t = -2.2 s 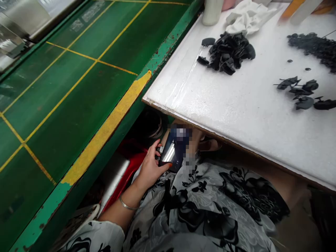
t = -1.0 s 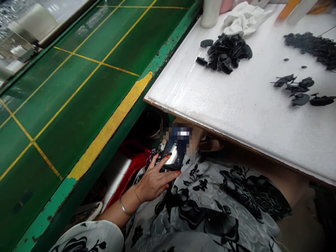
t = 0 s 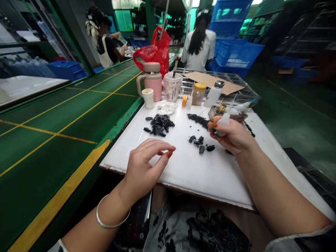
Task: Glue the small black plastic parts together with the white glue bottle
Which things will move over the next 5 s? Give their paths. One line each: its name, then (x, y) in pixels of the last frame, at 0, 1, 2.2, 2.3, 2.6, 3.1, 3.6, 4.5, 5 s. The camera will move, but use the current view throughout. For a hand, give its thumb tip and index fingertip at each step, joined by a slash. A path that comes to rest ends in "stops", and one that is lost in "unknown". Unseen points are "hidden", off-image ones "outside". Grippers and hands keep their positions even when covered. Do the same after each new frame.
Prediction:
white glue bottle: (223, 124) (225, 122) (227, 123) (230, 123) (229, 126) (224, 128) (227, 120) (225, 121) (230, 117)
black plastic part: hidden (189, 107) (193, 115) (195, 117) (200, 122) (201, 123) (205, 123) (201, 120) (197, 120)
left hand: (169, 154)/(176, 151) (189, 108)/(187, 106) (194, 118)/(193, 115) (197, 120)/(196, 118) (202, 124)/(200, 123) (205, 124)/(198, 123) (207, 125)/(202, 124) (203, 122)/(202, 121) (200, 123)/(198, 122)
right hand: (210, 126)/(213, 123) (208, 122)/(212, 126) (210, 120)/(210, 120) (213, 119)/(213, 118) (214, 122)/(215, 119) (213, 126)/(213, 121) (209, 122)/(212, 120) (208, 119)/(211, 124) (228, 112)/(223, 111)

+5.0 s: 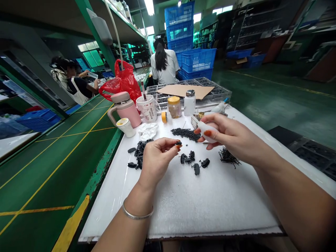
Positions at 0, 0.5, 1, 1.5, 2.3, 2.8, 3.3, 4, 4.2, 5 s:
white glue bottle: (208, 132) (220, 121) (198, 143) (204, 137) (221, 121) (218, 124) (218, 124) (218, 124) (219, 124) (198, 144)
black plastic part: (178, 143) (180, 145) (184, 147) (182, 146) stops
left hand: (181, 146)/(181, 143) (182, 148)/(182, 144) (187, 151)/(187, 148) (185, 149)/(185, 146) (184, 149)/(184, 145) (184, 149)/(184, 145) (184, 149)/(184, 144) (185, 148)/(184, 145) (184, 149)/(184, 145) (181, 146)/(176, 138)
right hand: (203, 130)/(199, 126) (215, 121)/(215, 124) (187, 150)/(186, 143) (188, 142)/(189, 141) (217, 118)/(214, 121) (214, 122)/(212, 127) (214, 122)/(211, 127) (213, 122)/(212, 127) (214, 121)/(214, 127) (184, 149)/(183, 149)

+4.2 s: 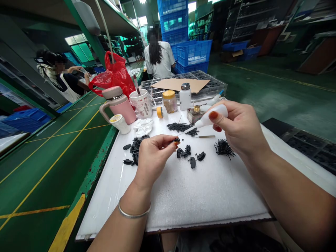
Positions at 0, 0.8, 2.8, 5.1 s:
dark smartphone: hidden hidden (151, 238) outside
white glue bottle: (213, 115) (193, 137) hidden hidden
left hand: (179, 143)/(179, 139) (176, 140)/(171, 133) (160, 251)/(142, 217) outside
right hand: (208, 112)/(209, 119) (178, 142)/(178, 143) unknown

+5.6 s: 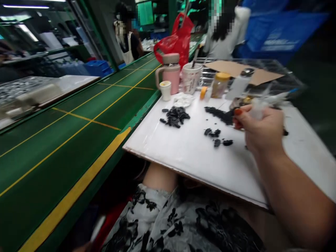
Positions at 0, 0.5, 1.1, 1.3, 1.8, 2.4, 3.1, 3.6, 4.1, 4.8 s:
white glue bottle: (257, 112) (244, 115) (250, 111) (254, 110) (251, 111) (247, 114) (253, 110) (255, 112) (253, 112) (255, 110)
black plastic part: (231, 116) (222, 117) (229, 113) (232, 111) (229, 112) (226, 115) (229, 115) (230, 115) (228, 117) (232, 117)
tiny black plastic disc: (207, 120) (207, 120) (207, 120) (207, 120) (207, 118) (214, 108) (226, 112) (221, 108) (221, 113) (217, 113)
right hand: (235, 110)/(238, 115) (224, 115)/(227, 122) (233, 110)/(233, 118) (236, 107)/(238, 118) (233, 109)/(234, 119) (230, 111)/(229, 121) (234, 111)/(231, 119) (235, 110)/(233, 120) (232, 113)/(234, 122) (236, 112)/(237, 123)

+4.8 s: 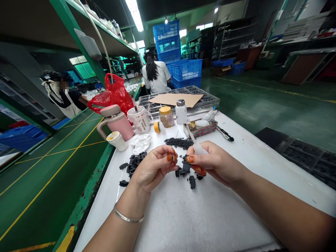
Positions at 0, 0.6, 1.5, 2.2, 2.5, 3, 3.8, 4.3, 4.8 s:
white glue bottle: (200, 150) (200, 157) (200, 160) (198, 154) (198, 154) (198, 154) (198, 155) (197, 156) (197, 159)
black plastic part: (186, 165) (184, 171) (183, 170) (186, 170) (185, 171) (185, 171) (184, 170) (183, 170) (182, 171)
tiny black plastic disc: (173, 158) (174, 160) (175, 161) (176, 161) (176, 162) (177, 162) (176, 162) (178, 162) (176, 165)
left hand: (175, 158)/(172, 153) (177, 160)/(173, 158) (178, 160)/(177, 160) (178, 160)/(178, 160) (179, 162)/(178, 161) (179, 161)/(178, 162) (179, 161)/(178, 161) (181, 162)/(178, 161) (179, 164)/(178, 163)
right hand: (186, 160)/(194, 167) (183, 170)/(190, 171) (185, 168)/(193, 173) (185, 165)/(194, 172) (184, 167)/(194, 172) (184, 167)/(194, 171) (184, 168)/(193, 171) (183, 168)/(193, 171) (181, 169)/(193, 172)

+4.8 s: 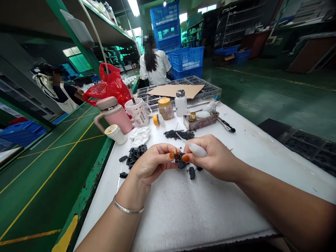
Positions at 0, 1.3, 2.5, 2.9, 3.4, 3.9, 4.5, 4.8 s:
white glue bottle: (197, 150) (193, 150) (191, 149) (191, 152) (191, 150) (197, 142) (194, 144) (197, 140)
black plastic part: (181, 162) (180, 165) (177, 163) (178, 165) (176, 162) (177, 145) (177, 149) (180, 149)
left hand: (178, 155)/(177, 155) (178, 160)/(176, 159) (176, 155)/(173, 155) (177, 159)/(175, 157) (176, 153)/(173, 151) (181, 148)/(176, 136) (181, 151)/(171, 136) (175, 143)/(176, 139)
right hand: (180, 160)/(193, 163) (179, 162)/(189, 164) (176, 160)/(185, 163) (177, 163)/(186, 165) (174, 156)/(184, 160) (178, 147)/(183, 152) (177, 151)/(180, 155) (179, 147)/(185, 152)

